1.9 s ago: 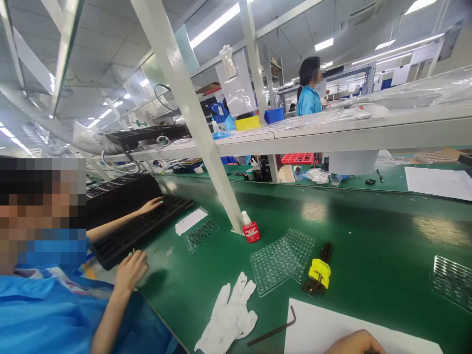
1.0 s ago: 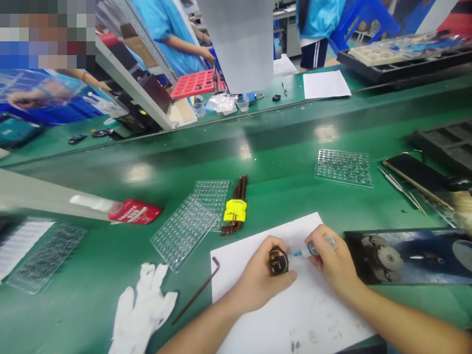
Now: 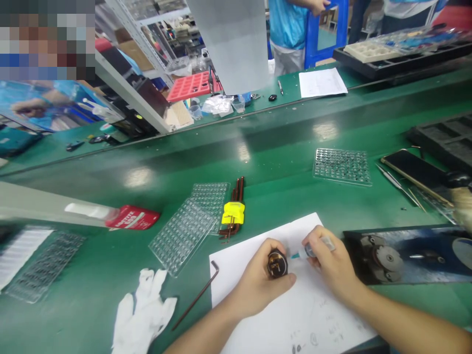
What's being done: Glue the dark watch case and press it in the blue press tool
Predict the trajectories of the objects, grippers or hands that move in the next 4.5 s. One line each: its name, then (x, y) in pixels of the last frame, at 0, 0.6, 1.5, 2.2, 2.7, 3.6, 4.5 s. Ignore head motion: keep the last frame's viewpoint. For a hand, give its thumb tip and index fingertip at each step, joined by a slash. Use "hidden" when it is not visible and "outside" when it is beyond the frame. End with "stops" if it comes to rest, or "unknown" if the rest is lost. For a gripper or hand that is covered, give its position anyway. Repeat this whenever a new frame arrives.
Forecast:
dark round watch case: (277, 264) (276, 264) (276, 263) (272, 261) (281, 279) (282, 266) (280, 274)
small clear glue bottle with teal tip: (315, 249) (313, 250) (312, 249) (300, 229) (263, 208) stops
left hand: (294, 279)/(282, 260) (294, 280)/(283, 260) (291, 277)/(281, 258) (289, 278)/(279, 254) (289, 313)/(291, 277) (299, 297)/(288, 260) (287, 304)/(290, 268)
right hand: (307, 235)/(308, 252) (303, 238)/(305, 252) (302, 236)/(305, 253) (301, 242)/(303, 226) (262, 218)/(258, 209) (318, 155)/(323, 149) (321, 183)/(319, 180)

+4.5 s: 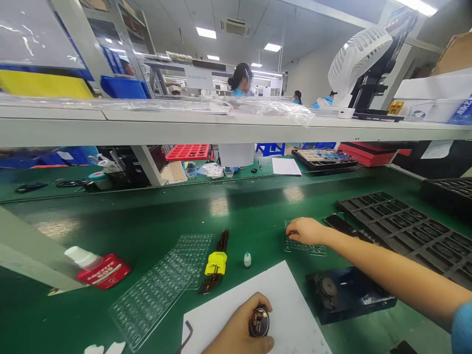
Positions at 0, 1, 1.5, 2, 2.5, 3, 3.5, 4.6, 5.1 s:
left hand: (265, 351)/(268, 317) (278, 342)/(266, 313) unknown
right hand: (290, 237)/(289, 234) (287, 241)/(289, 239) (289, 239)/(290, 238) (288, 240)/(290, 237) (290, 236)/(294, 239) (331, 255)/(328, 260) (353, 277)/(345, 281) (336, 281)/(340, 281) (342, 282)/(344, 284)

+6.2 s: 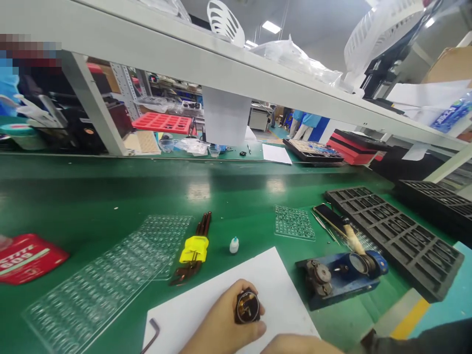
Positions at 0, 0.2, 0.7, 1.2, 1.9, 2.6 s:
dark round watch case: (247, 307) (253, 302) (258, 288) (311, 274) (327, 267) (322, 268)
left hand: (264, 330)/(257, 300) (251, 290)/(259, 289) (257, 285)/(254, 273) (309, 286)/(313, 261) (331, 276)/(326, 264) (324, 277)/(324, 264)

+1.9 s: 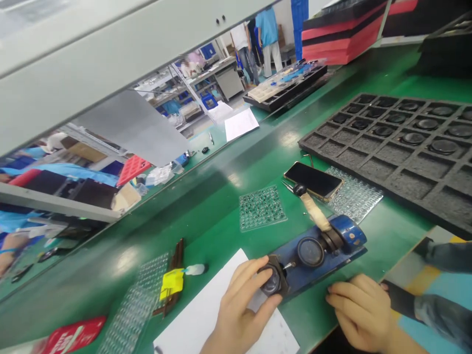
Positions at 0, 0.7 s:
right hand: (346, 298)/(333, 306) (287, 191)/(286, 183)

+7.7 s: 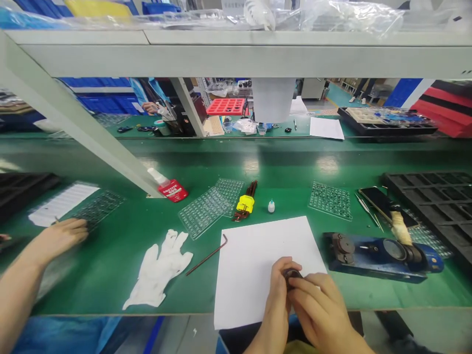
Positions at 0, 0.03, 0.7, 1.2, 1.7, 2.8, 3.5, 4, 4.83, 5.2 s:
dark round watch case: (292, 277) (291, 277) (259, 268) (263, 269) (282, 273) (284, 271) (284, 271) (284, 271) (285, 275) (285, 275)
small clear glue bottle with teal tip: (271, 206) (271, 206) (271, 206) (273, 210) (321, 271) stops
left hand: (277, 272)/(291, 265) (276, 272)/(291, 266) (251, 263)/(255, 260) (278, 281)/(265, 253) (299, 285)/(285, 265) (300, 281)/(289, 268) (298, 283)/(289, 267) (300, 282)/(290, 267) (300, 289)/(291, 266) (301, 290)/(291, 266)
right hand: (302, 292)/(290, 294) (300, 295)/(288, 295) (287, 233)/(285, 220) (276, 203)/(279, 204) (319, 268)/(315, 272) (313, 268)/(312, 272) (314, 268)/(312, 271) (312, 270)/(311, 273) stops

